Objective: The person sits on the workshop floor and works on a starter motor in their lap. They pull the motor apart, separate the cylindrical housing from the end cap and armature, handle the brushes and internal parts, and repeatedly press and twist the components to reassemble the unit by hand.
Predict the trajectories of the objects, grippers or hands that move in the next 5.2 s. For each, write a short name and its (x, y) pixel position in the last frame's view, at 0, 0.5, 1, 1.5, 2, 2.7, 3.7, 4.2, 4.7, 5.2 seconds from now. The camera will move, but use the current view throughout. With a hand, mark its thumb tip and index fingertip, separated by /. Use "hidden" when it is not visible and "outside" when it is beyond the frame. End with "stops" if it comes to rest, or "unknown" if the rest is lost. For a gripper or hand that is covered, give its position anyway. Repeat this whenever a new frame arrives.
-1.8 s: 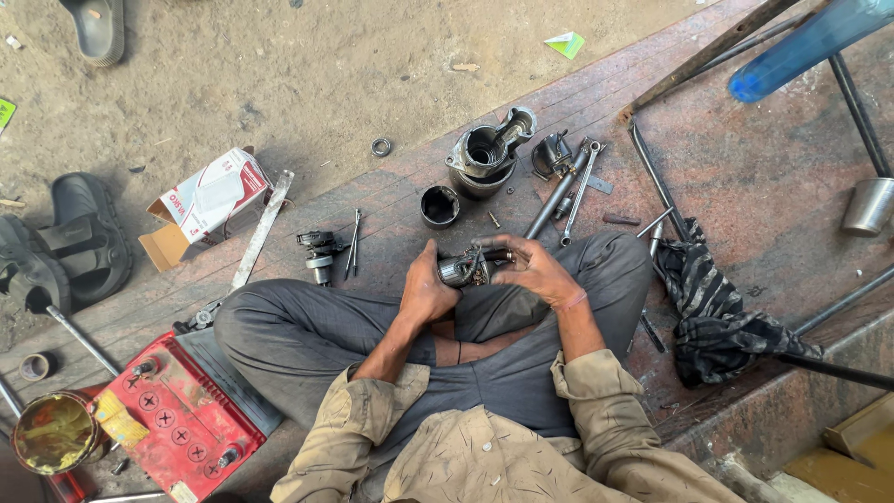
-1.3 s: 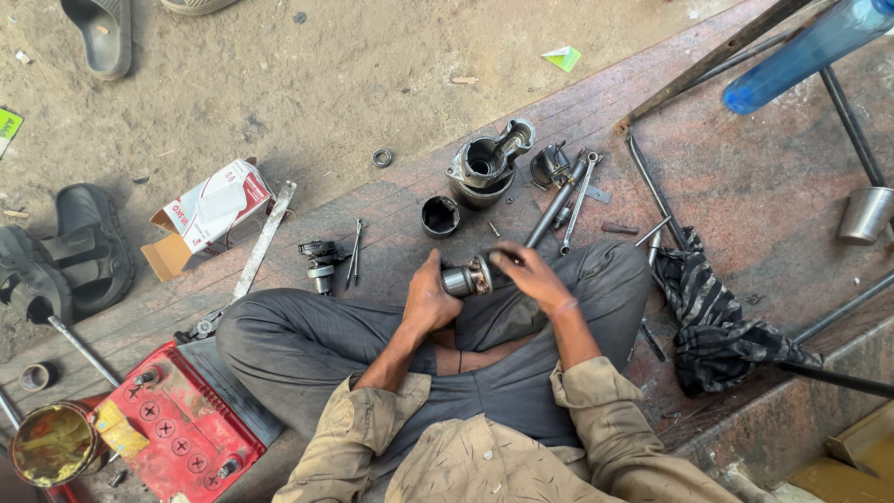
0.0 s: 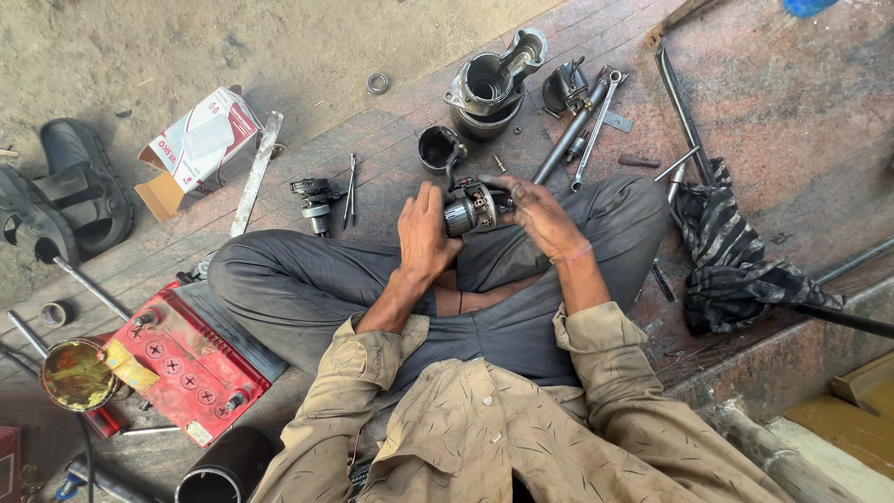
starter armature with brush plate and wire: (471, 211) (463, 209) (470, 214) (470, 214) (480, 222) (480, 222) (471, 213) (483, 226) (482, 233) (480, 236)
left hand: (452, 237)/(442, 203) (443, 231)/(435, 200) (453, 239)/(450, 205) (456, 240)/(452, 203) (460, 235)/(463, 212) (459, 234)/(462, 211) (455, 240)/(450, 201) (464, 260)/(466, 220) stops
right hand: (513, 185)/(486, 180) (505, 199)/(487, 211) (510, 213)/(492, 205) (503, 220)/(493, 202) (510, 225)/(499, 206) (508, 223)/(500, 206) (493, 233)/(491, 210) (506, 215)/(483, 185) (498, 197)/(472, 194) (492, 202)/(468, 197)

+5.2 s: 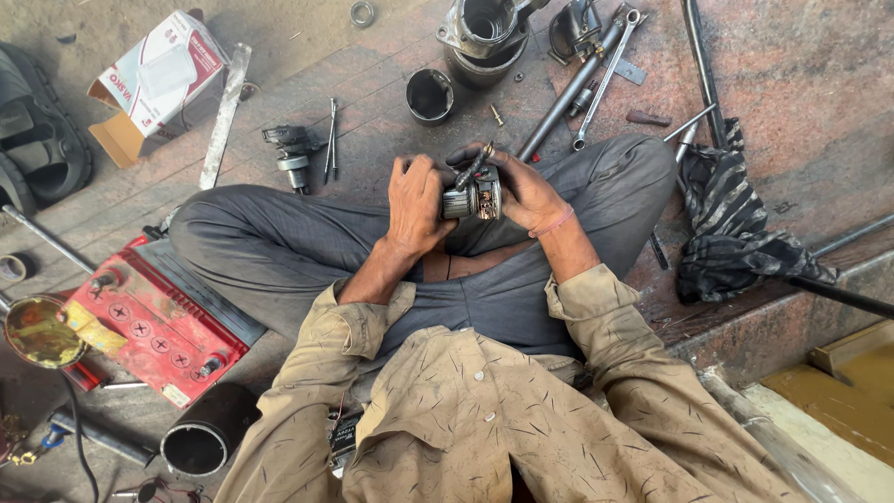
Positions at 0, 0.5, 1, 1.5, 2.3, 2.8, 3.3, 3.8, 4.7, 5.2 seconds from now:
starter armature with brush plate and wire: (472, 197) (466, 195) (443, 166) (453, 173) (459, 176) (448, 167) (460, 180) (451, 172) stops
left hand: (455, 218)/(452, 180) (453, 214)/(442, 175) (440, 181)/(412, 155) (438, 193)/(425, 161) (441, 197)/(433, 162) (428, 188)/(422, 154) (441, 203)/(433, 165) (434, 188)/(419, 160) (432, 193)/(425, 155) (440, 188)/(424, 146)
right hand: (486, 160)/(461, 153) (478, 178)/(468, 152) (473, 173)/(462, 146) (485, 192)/(478, 140) (487, 145)/(477, 173) (520, 134)/(482, 180) (508, 146)/(478, 157) (489, 161)/(459, 153) (520, 152)/(480, 178) (496, 138)/(465, 142)

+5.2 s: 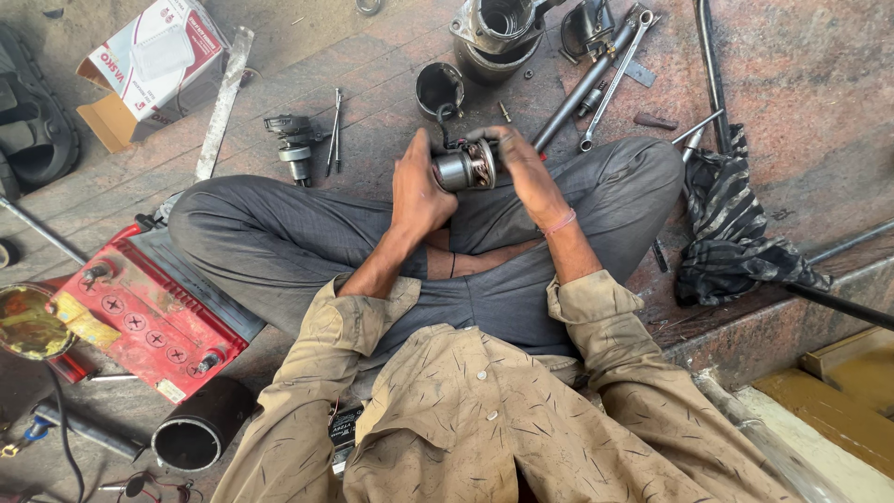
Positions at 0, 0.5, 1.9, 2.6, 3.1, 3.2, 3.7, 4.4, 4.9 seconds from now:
starter armature with brush plate and wire: (462, 168) (455, 172) (395, 140) stops
black cylindrical motor housing: (439, 91) (439, 91) (471, 115) (451, 141) (440, 136) (442, 141) (442, 153) (468, 147) (378, 123)
small flat metal scraper blade: (659, 254) (659, 254) (659, 254) (659, 254) (662, 249) (663, 248) (666, 242) (707, 253) (417, 188)
left hand: (445, 185)/(430, 141) (431, 185)/(427, 141) (412, 163)/(372, 138) (471, 173)/(430, 121) (462, 162)/(421, 135) (461, 167)/(422, 136) (459, 181)/(418, 138) (472, 178)/(442, 129) (412, 138)/(352, 112)
right hand: (507, 137)/(474, 139) (474, 177)/(457, 145) (478, 92)/(477, 73) (485, 98)/(459, 117) (713, 28)/(726, 24) (717, 61)/(729, 53) (652, 240)/(686, 226) (720, 235)/(726, 236) (409, 180)/(408, 165)

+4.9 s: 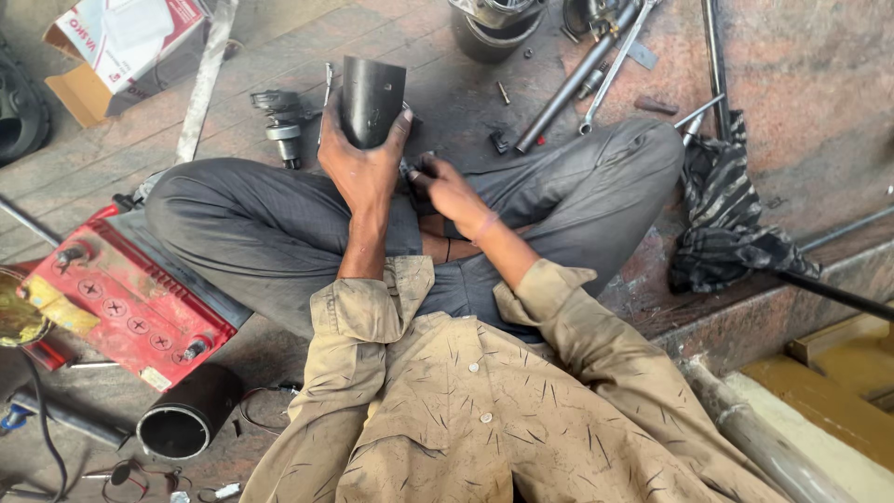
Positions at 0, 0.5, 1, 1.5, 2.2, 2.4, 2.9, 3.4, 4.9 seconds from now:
black cylindrical motor housing: (372, 101) (448, 141) (469, 136) stops
small flat metal scraper blade: (412, 170) (499, 101) (482, 122) (474, 120) (477, 111) (463, 138) (468, 118) (465, 141) (490, 111)
left hand: (407, 117)/(344, 88) (456, 173)/(422, 119) (477, 167)/(440, 114) (475, 162)/(445, 133) (479, 169)/(434, 124) (479, 166)/(432, 118) (478, 167)/(436, 127) (480, 164)/(441, 128) (473, 173)/(444, 126)
right hand: (403, 161)/(402, 147) (494, 87)/(494, 87) (494, 118)/(492, 110) (486, 135)/(492, 126) (489, 132)/(491, 123) (482, 139)/(483, 127) (487, 135)/(488, 125) (485, 138)/(487, 127) (494, 135)/(497, 127)

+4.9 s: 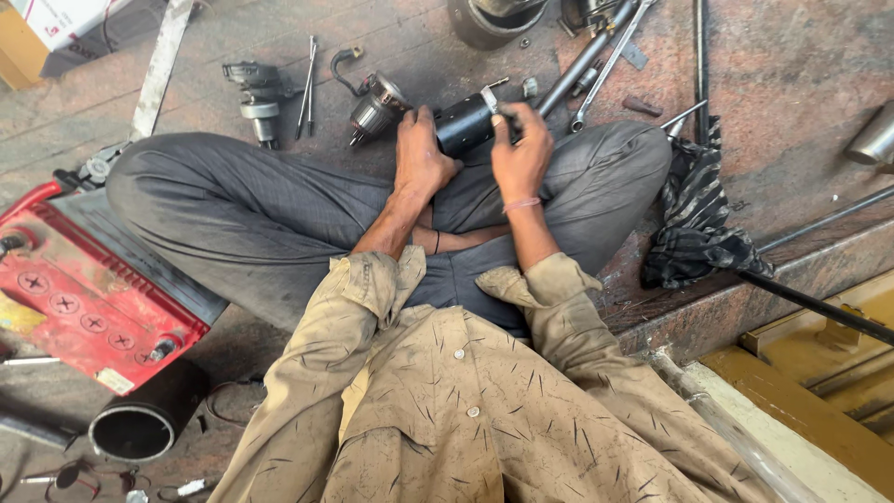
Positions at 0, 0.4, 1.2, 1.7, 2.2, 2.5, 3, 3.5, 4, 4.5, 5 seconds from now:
small flat metal scraper blade: (493, 105) (488, 111) (472, 124) (451, 140) (489, 117) (472, 125) (489, 118) (471, 129) (490, 120) (474, 126) (459, 135)
left hand: (462, 164)/(433, 113) (459, 161)/(435, 113) (455, 158)/(431, 106) (458, 150)/(435, 109) (455, 160)/(435, 110) (459, 157)/(433, 104) (452, 159)/(439, 111) (445, 159)/(444, 110) (443, 161)/(442, 112) (448, 161)/(440, 110) (456, 158)/(438, 115)
right hand: (486, 126)/(491, 118) (483, 129)/(488, 120) (479, 137)/(484, 129) (469, 148)/(472, 135) (486, 134)/(490, 124) (479, 138)/(484, 128) (490, 136)/(494, 125) (479, 143)/(485, 131) (491, 131)/(493, 122) (482, 139)/(485, 130) (472, 143)/(478, 130)

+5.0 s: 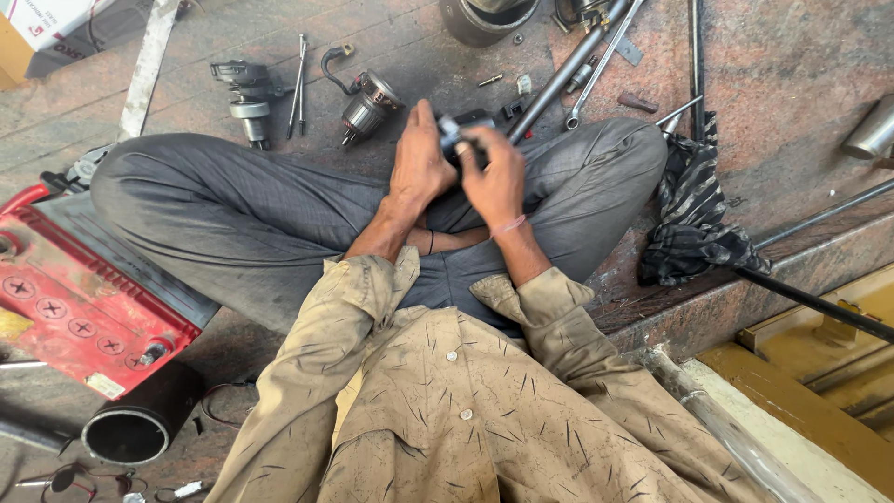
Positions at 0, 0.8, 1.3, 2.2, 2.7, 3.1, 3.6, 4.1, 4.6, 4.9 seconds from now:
small flat metal scraper blade: (453, 133) (478, 122) (483, 119) (463, 128) (476, 119) (449, 136) (484, 112) (462, 133) (472, 118) (472, 116)

